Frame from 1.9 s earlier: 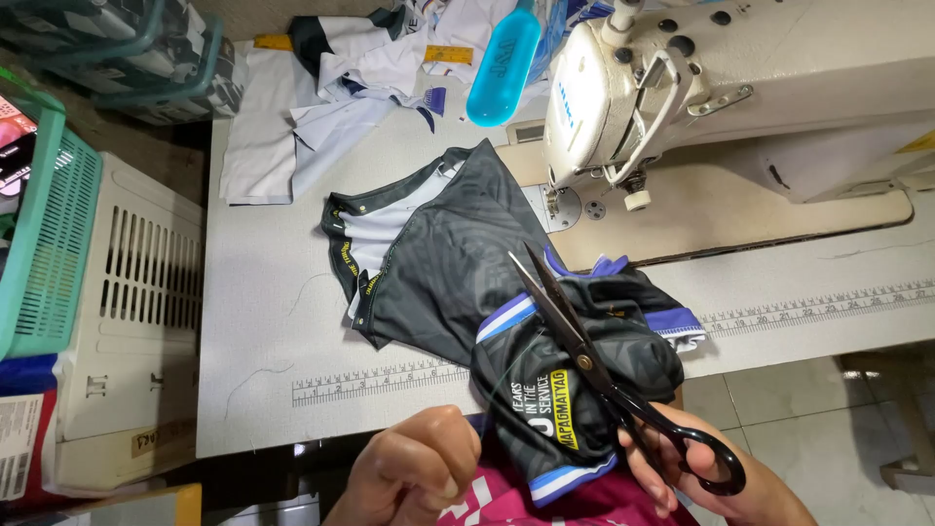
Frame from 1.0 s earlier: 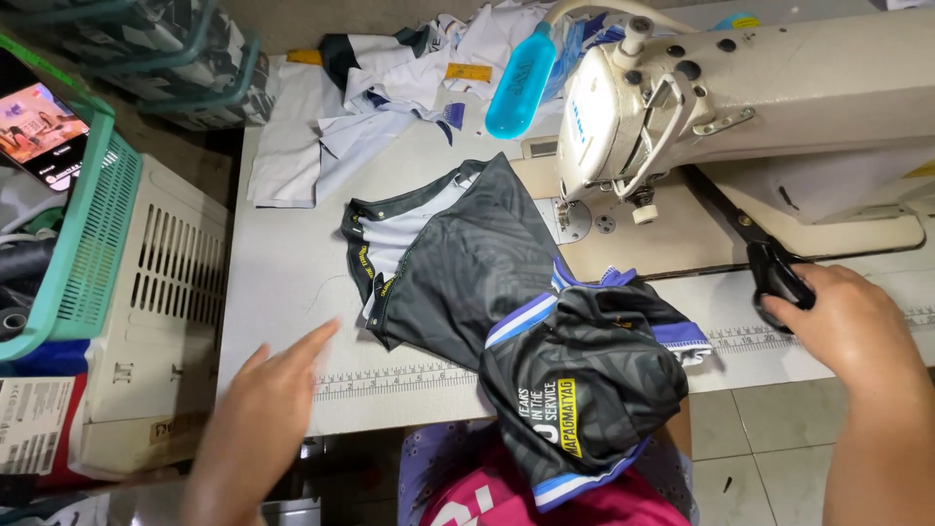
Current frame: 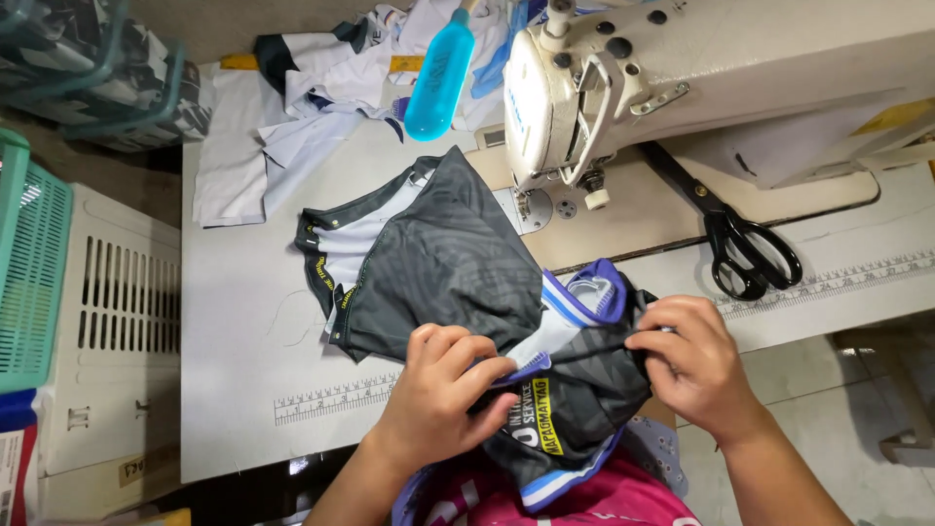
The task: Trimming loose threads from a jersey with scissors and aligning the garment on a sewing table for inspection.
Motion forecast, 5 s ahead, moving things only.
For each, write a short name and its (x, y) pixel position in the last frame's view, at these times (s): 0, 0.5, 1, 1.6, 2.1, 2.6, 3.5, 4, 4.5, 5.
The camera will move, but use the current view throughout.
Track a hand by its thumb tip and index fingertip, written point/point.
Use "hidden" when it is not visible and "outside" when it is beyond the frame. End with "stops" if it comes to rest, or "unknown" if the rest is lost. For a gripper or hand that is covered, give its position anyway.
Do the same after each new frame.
left hand: (515, 389)/(510, 366) (549, 297)/(564, 271) (537, 281)/(539, 282) (553, 288)/(566, 299) (531, 326)/(547, 304) (507, 395)/(506, 367) (241, 373)/(233, 370) (557, 396)/(556, 357) (562, 391)/(559, 371) (555, 361)/(558, 338)
right hand: (648, 334)/(629, 340) (630, 267)/(582, 256) (606, 261)/(599, 278) (615, 284)/(611, 276) (649, 304)/(648, 300) (651, 355)/(636, 359) (654, 356)/(641, 364) (629, 395)/(632, 372) (649, 371)/(640, 367) (604, 362)/(603, 355)

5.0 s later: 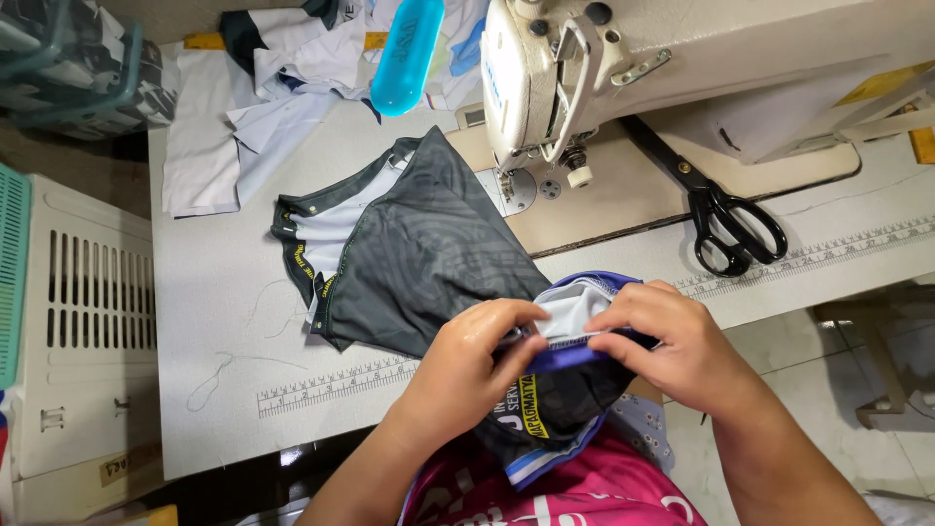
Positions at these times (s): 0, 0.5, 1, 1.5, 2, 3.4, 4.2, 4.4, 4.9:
left hand: (541, 343)/(544, 319) (507, 327)/(512, 326) (495, 315)/(503, 317) (494, 315)/(499, 317) (498, 328)/(503, 309) (515, 300)/(506, 300) (540, 337)/(536, 331) (533, 329)/(532, 332) (537, 313)/(540, 320)
right hand: (591, 342)/(590, 334) (549, 350)/(555, 315) (552, 317)/(549, 317) (535, 304)/(538, 305) (531, 310)/(532, 311) (555, 335)/(553, 317) (540, 318)/(530, 296) (532, 303)/(524, 275) (539, 339)/(553, 339)

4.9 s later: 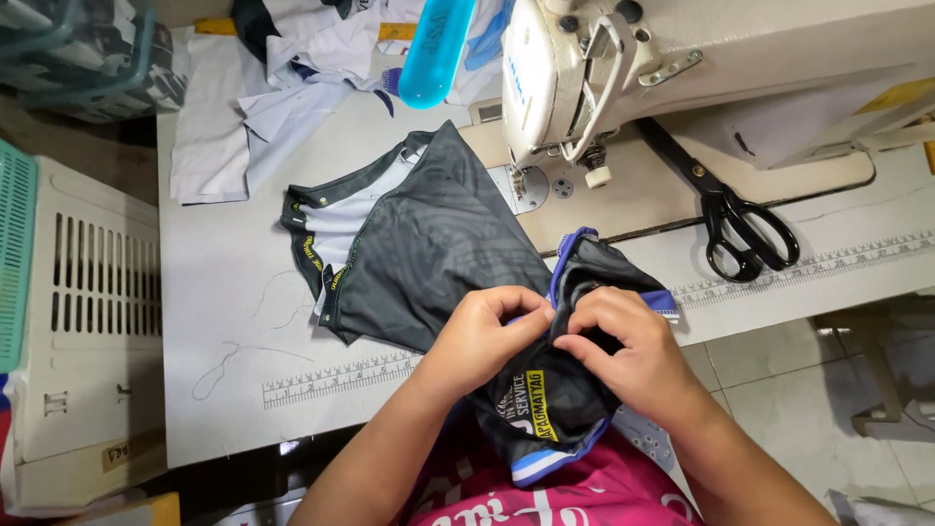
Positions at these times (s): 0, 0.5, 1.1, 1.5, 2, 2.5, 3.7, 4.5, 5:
left hand: (552, 311)/(555, 318) (554, 307)/(561, 314) (552, 310)/(557, 318) (551, 312)/(556, 325) (557, 319)/(564, 330) (560, 330)/(562, 333) (555, 332)/(554, 336) (559, 319)/(556, 334) (564, 321)/(563, 340)
right hand: (554, 337)/(568, 337) (568, 336)/(582, 338) (589, 314)/(592, 321) (581, 316)/(588, 321) (580, 319)/(594, 300) (583, 334)/(571, 301) (585, 332)/(579, 325) (586, 333)/(593, 329) (580, 318)/(587, 319)

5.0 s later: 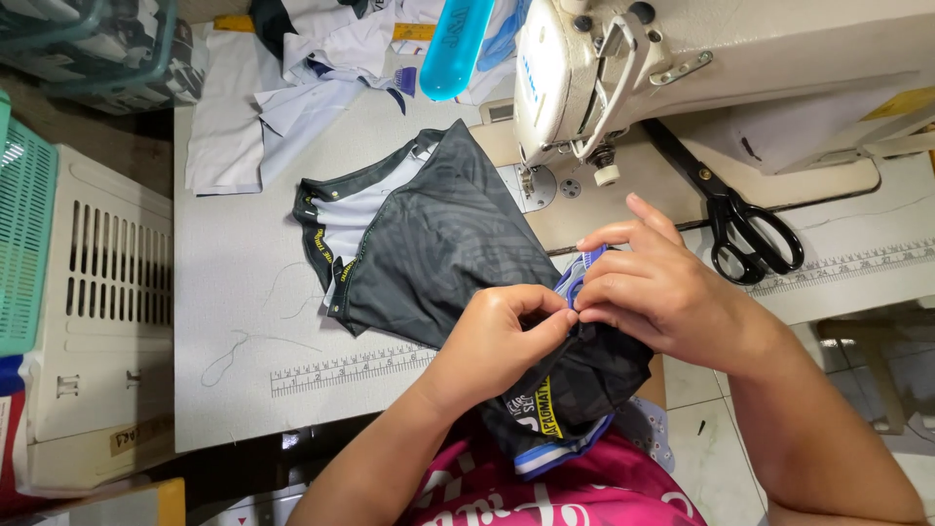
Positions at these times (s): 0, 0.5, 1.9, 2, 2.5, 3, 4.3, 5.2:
left hand: (571, 315)/(570, 334) (575, 336)/(571, 333) (560, 319)/(565, 312) (575, 343)/(564, 326) (572, 332)/(563, 324) (560, 328)/(556, 324) (539, 354)/(533, 354) (534, 362)/(533, 361)
right hand: (587, 312)/(594, 313) (588, 332)/(554, 291) (578, 330)/(578, 323) (580, 326)/(580, 321) (574, 319)/(583, 320) (559, 308)/(570, 310) (598, 349)/(596, 348) (583, 320)/(579, 319)

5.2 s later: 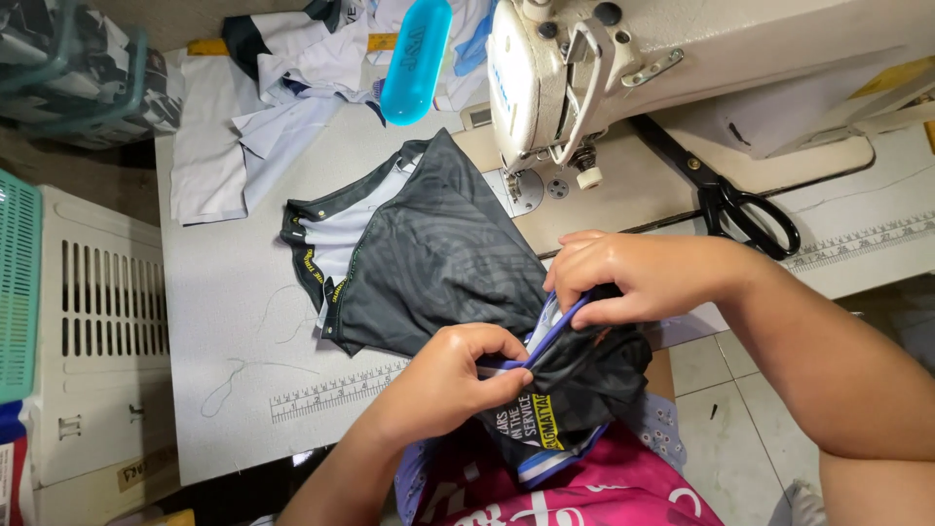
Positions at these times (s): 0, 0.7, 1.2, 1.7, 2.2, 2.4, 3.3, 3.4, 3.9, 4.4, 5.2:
dark grey jersey with blue trim: (475, 295) (466, 318) (51, 317) (321, 302) (384, 285) (386, 285) (392, 283) (392, 281) (392, 282) (379, 278) (392, 294)
left hand: (528, 375)/(528, 373) (399, 318)/(403, 322) unknown
right hand: (575, 328)/(572, 326) (507, 296)/(503, 299) (117, 215)/(75, 162) (509, 290)/(493, 287) (564, 248)/(558, 249) (571, 242)/(561, 248) (563, 289)/(560, 267) (564, 294)/(560, 273) (561, 305)/(557, 294) (553, 305)/(554, 291) (553, 307)/(553, 292)

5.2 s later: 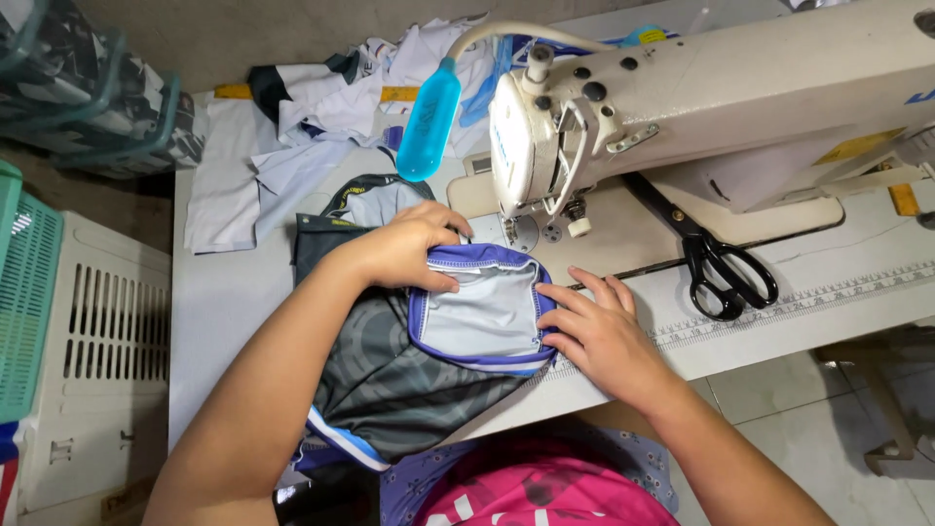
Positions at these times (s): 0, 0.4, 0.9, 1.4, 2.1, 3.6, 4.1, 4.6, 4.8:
dark grey jersey with blue trim: (392, 321) (394, 327) (375, 309) (372, 307) (373, 306) (373, 307) (375, 305) (385, 308) (398, 316)
left hand: (451, 288)/(459, 253) (439, 265)/(418, 239) (491, 290)/(486, 288) (471, 252)/(482, 241) (511, 276)/(513, 256) (506, 266)/(503, 269) (515, 335)/(502, 288) (521, 438)/(512, 406) (550, 430)/(541, 415)

